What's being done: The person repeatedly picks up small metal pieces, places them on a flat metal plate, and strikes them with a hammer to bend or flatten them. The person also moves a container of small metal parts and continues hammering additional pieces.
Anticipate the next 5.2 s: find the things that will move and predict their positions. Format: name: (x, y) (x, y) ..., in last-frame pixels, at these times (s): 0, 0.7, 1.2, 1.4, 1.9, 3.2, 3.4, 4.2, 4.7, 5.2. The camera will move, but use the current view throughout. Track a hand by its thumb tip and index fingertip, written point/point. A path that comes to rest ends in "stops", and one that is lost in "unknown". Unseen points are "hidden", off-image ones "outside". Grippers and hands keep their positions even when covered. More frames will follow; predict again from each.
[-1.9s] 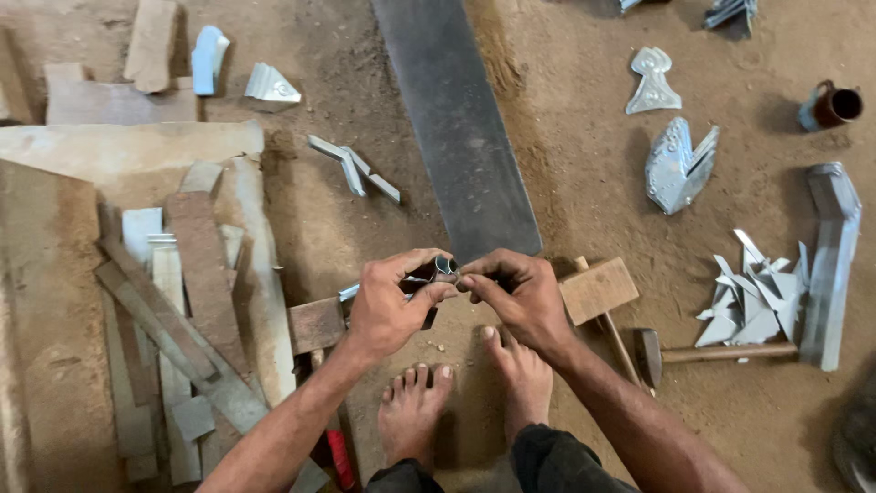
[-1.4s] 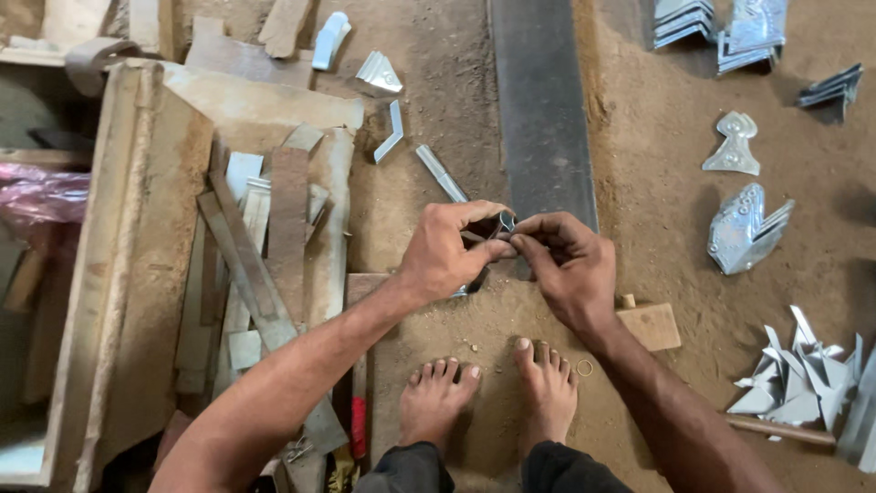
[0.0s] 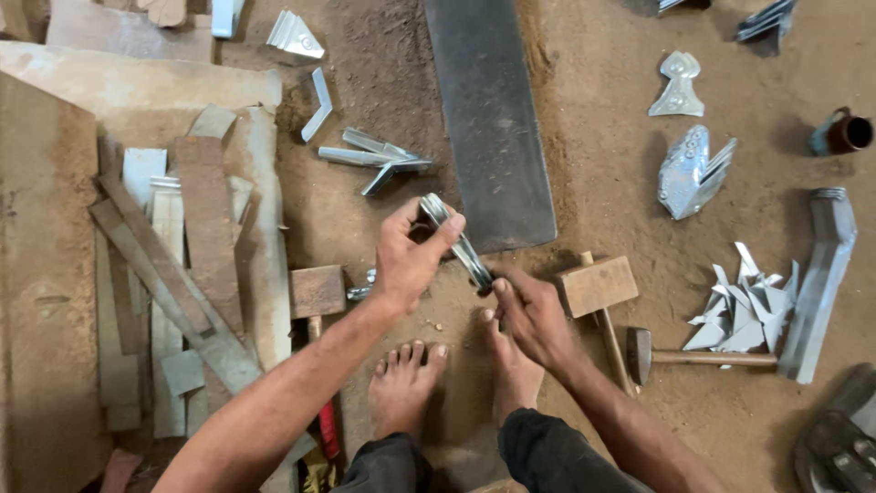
nested stack of bent metal strips: (457, 245) (643, 280) (604, 266) (525, 285) (519, 322) (487, 292) (485, 305) (521, 298) (481, 282) (475, 278)
left hand: (456, 222)/(451, 220) (474, 193)/(467, 184) (489, 217)/(486, 244) (514, 241)/(519, 251) (518, 331)/(488, 329) (498, 313)/(498, 289) (496, 327)/(492, 298) (456, 262)/(460, 254) (468, 250)/(472, 247) (485, 304)/(482, 277)
right hand: (502, 277)/(491, 262) (569, 331)/(560, 330) (558, 339)/(550, 328) (533, 320)/(530, 317) (538, 341)/(533, 326) (520, 334)/(521, 310) (510, 326)/(509, 306) (533, 297)/(536, 298) (517, 276)/(517, 276) (498, 279)/(495, 275)

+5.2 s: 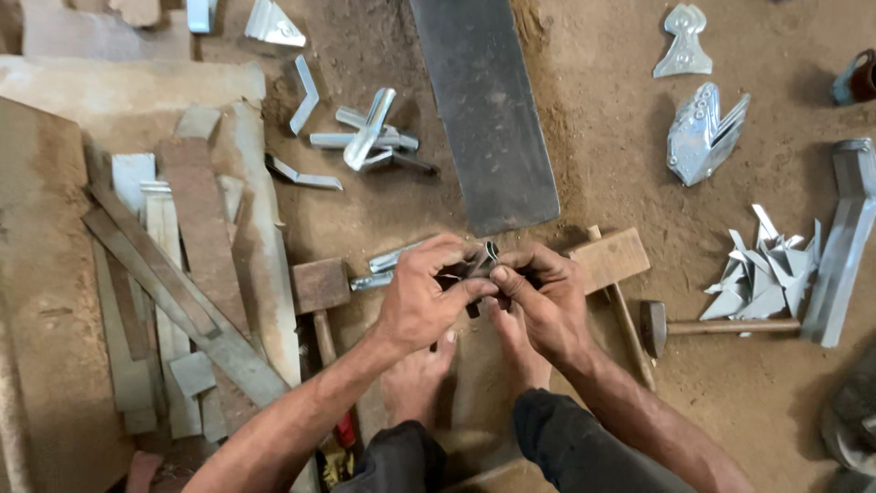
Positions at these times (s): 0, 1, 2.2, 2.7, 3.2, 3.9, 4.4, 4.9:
nested stack of bent metal strips: (479, 267) (504, 229) hidden hidden hidden hidden hidden hidden
nested stack of bent metal strips: (389, 259) (389, 259) (492, 251) (542, 255) (545, 251) (531, 316) (694, 280) (511, 280)
left hand: (491, 294)/(486, 265) (435, 200)/(376, 143) (493, 231)/(492, 232) (529, 261)/(511, 220) (538, 272)/(534, 253) (541, 297)/(526, 297) (524, 328)/(526, 318) (517, 302)/(520, 271)
right hand: (503, 266)/(499, 262) (532, 229)/(527, 224) (535, 295)/(527, 281) (572, 303)/(564, 308) (571, 308)/(571, 301) (564, 318)/(566, 322) (576, 308)/(582, 329) (548, 318)/(554, 302)

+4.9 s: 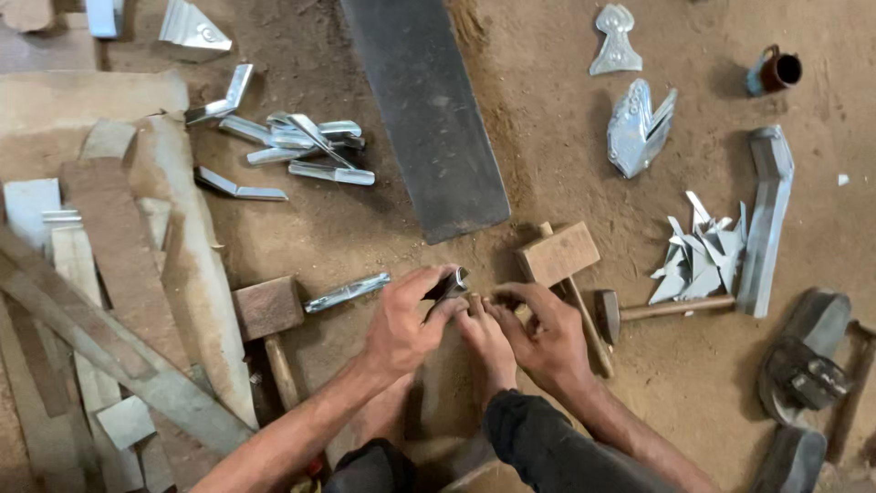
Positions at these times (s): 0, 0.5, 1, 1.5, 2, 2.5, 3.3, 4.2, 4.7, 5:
nested stack of bent metal strips: (450, 283) (443, 308) (496, 277) (471, 285) (452, 300) (454, 227) hidden hidden hidden hidden
nested stack of bent metal strips: (348, 292) (348, 292) (348, 292) (348, 292) (348, 292) (348, 292) (447, 248) (475, 269) (488, 257) (648, 298)
left hand: (460, 304)/(461, 273) (458, 329)/(455, 295) (373, 213)/(370, 208) (395, 230)/(406, 224) (439, 277)/(440, 268) (453, 265)/(453, 220) (425, 260)/(408, 251) (463, 249)/(454, 240) (484, 247)/(471, 220) (418, 212)/(410, 199)
right hand: (495, 315)/(499, 298) (459, 321)/(456, 316) (506, 279)/(506, 281) (494, 285)/(492, 287) (475, 286)/(473, 282) (483, 218)/(481, 210) (479, 300)/(472, 267) (515, 298)/(509, 267) (521, 297)/(507, 310) (522, 304)/(513, 308)

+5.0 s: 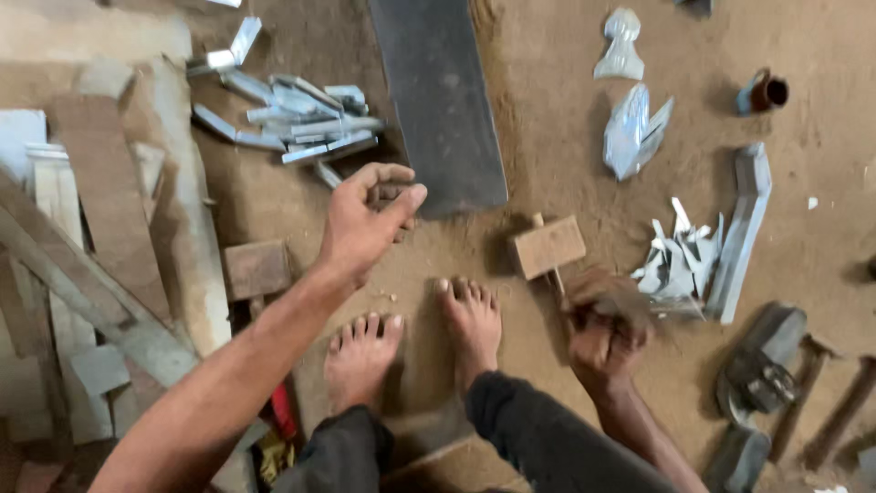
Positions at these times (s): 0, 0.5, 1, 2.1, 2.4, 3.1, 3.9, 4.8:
nested stack of bent metal strips: (637, 299) (479, 256) (456, 313) (499, 246) (450, 256) (420, 232) (429, 165) (418, 220)
left hand: (426, 190)/(418, 177) (478, 237)/(478, 236) (475, 333)/(445, 333) (464, 302)/(470, 245) (455, 265)/(460, 238) (413, 253)/(426, 224) (326, 92)/(352, 108) (421, 216)/(426, 191)
right hand: (513, 295)/(503, 299) (486, 309)/(487, 308) (481, 327)/(473, 310) (500, 279)/(492, 294) (469, 289)/(468, 276) (429, 249)/(430, 241) (450, 164)/(446, 169) (433, 205)/(429, 198)

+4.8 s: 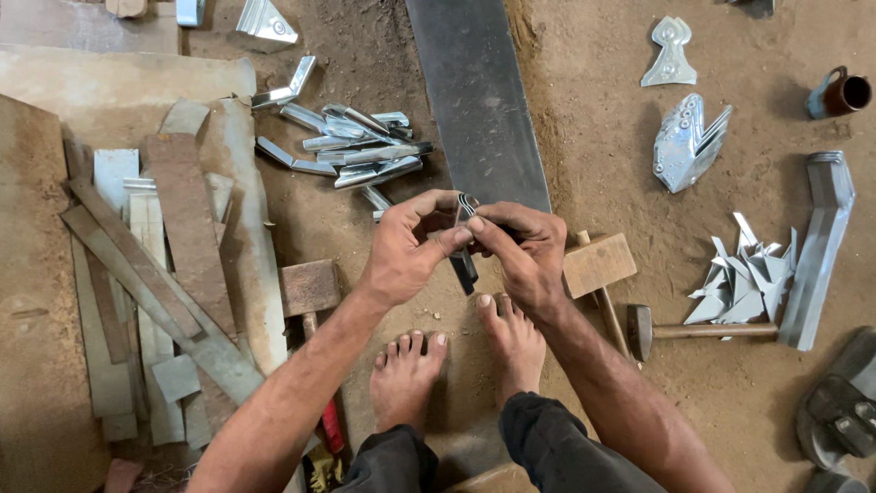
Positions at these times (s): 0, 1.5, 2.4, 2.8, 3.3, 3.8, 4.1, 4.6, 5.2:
nested stack of bent metal strips: (464, 240) (469, 253) (545, 261) (516, 291) (508, 316) (607, 223) (550, 266) (539, 271) (475, 268)
left hand: (467, 234)/(471, 209) (454, 212)/(463, 207) (502, 252)/(509, 250) (503, 287)/(491, 288) (503, 314)/(494, 318) (411, 162)/(422, 156) (505, 285)/(503, 251) (510, 300)/(498, 276) (482, 270)/(487, 250)
right hand: (478, 223)/(474, 216) (491, 257)/(493, 238) (552, 300)/(557, 298) (553, 298)/(549, 279) (539, 328)/(533, 308) (527, 297)/(523, 296) (551, 306)/(547, 314) (540, 319)/(542, 328) (495, 310)/(491, 312)

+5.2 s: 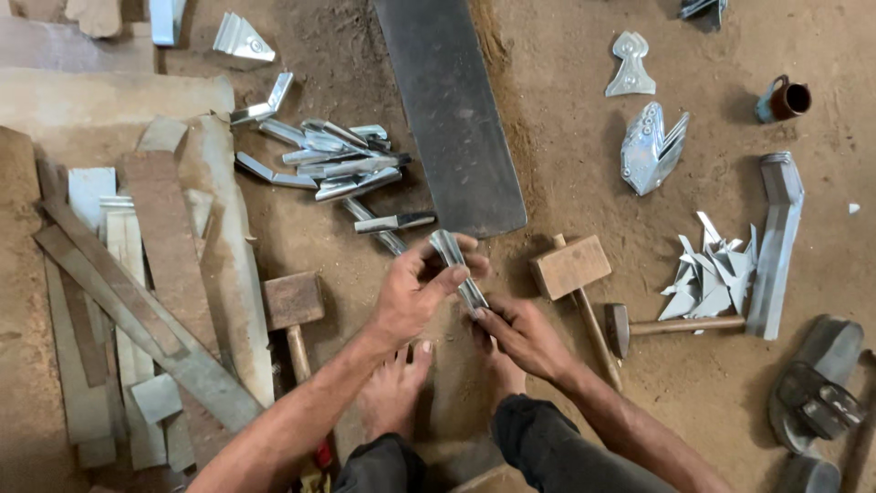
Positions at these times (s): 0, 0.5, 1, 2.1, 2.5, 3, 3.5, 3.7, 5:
nested stack of bent metal strips: (458, 273) (444, 261) (438, 199) (473, 188) (472, 212) hidden hidden hidden hidden
light wooden mallet: (571, 266) (571, 266) (571, 266) (571, 266) (571, 266) (571, 266) (589, 328) (620, 383) hidden
left hand: (465, 273)/(470, 254) (455, 289)/(456, 252) (428, 200)/(426, 179) (376, 146)/(388, 147) (467, 249)/(440, 190) (374, 254)/(341, 192) (527, 202)/(546, 158) (513, 210)/(520, 176) (360, 268)/(315, 234)
right hand: (481, 313)/(476, 316) (461, 272)/(454, 261) (465, 192)/(462, 189) (517, 185)/(517, 186) (500, 203)/(498, 199) (519, 267)/(538, 239) (635, 389)/(637, 368) (646, 406)/(658, 354) (617, 149)/(642, 119)

